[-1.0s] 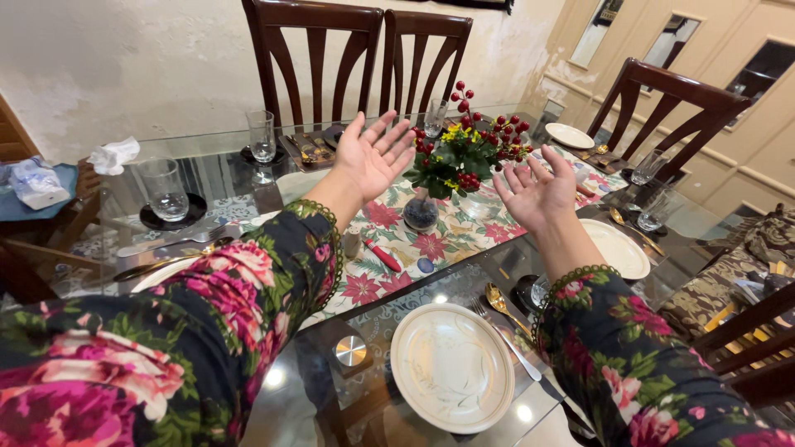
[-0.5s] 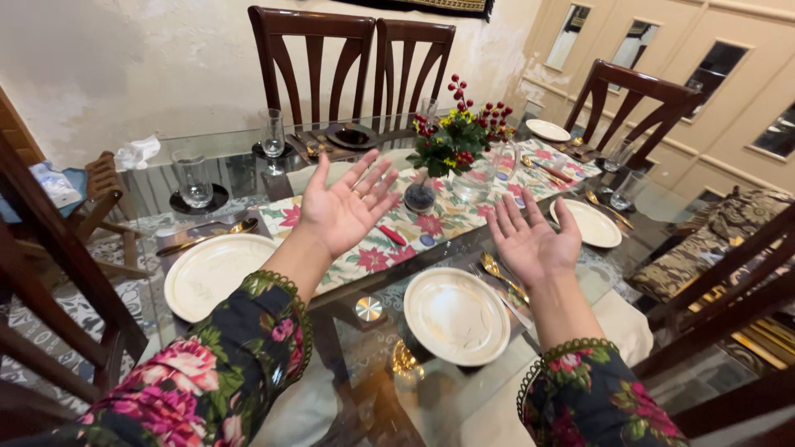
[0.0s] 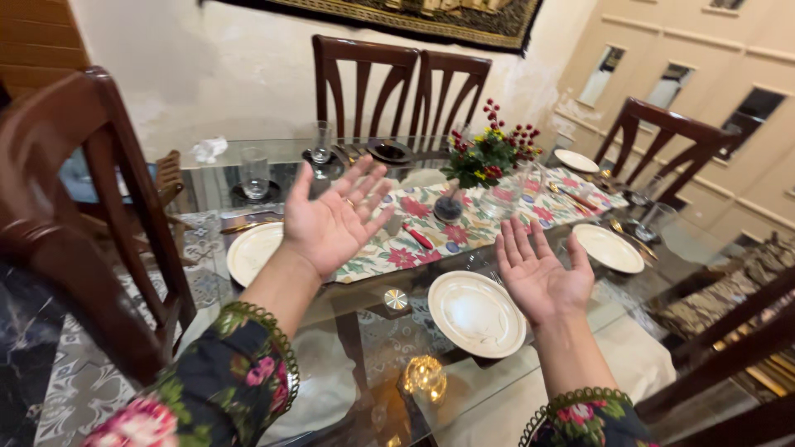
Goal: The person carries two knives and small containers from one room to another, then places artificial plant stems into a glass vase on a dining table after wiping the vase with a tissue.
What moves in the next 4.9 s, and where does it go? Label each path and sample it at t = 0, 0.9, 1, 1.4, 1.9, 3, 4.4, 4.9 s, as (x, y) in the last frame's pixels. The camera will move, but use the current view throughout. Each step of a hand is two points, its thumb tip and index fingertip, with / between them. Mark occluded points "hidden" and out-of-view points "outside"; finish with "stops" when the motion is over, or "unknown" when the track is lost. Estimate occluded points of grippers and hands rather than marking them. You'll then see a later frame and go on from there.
crumpled white tissue: (209, 150) (209, 150) (209, 150) (209, 150) (209, 150) (209, 150) (287, 74) (312, 59)
right hand: (572, 234)/(532, 219) (209, 233)/(83, 222) (73, 225)/outside outside outside (155, 148)/(180, 137) (259, 39)/(272, 46) (285, 22)/(288, 27)

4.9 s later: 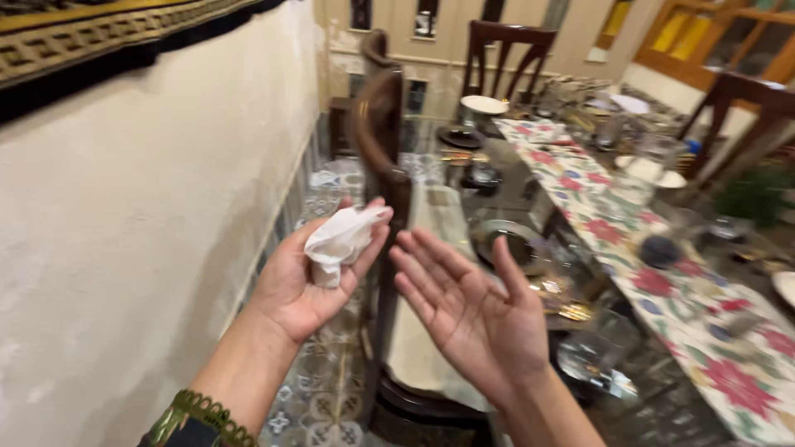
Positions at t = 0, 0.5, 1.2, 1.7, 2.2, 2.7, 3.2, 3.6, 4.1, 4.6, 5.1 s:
crumpled white tissue: (339, 241) (264, 135) (343, 56) (368, 22) (365, 11) (391, 12) (402, 24) (416, 29) (465, 22) (516, 26) (564, 23)
left hand: (328, 212)/(359, 198) (224, 92)/(251, 79) (316, 1)/outside outside outside outside outside outside outside outside (556, 1)/(566, 1)
right hand: (499, 239)/(409, 237) (374, 71)/(319, 75) (393, 40)/(356, 27) (375, 9)/(357, 1) (379, 0)/outside outside (419, 4)/outside (431, 0)/outside outside (518, 1)/outside outside

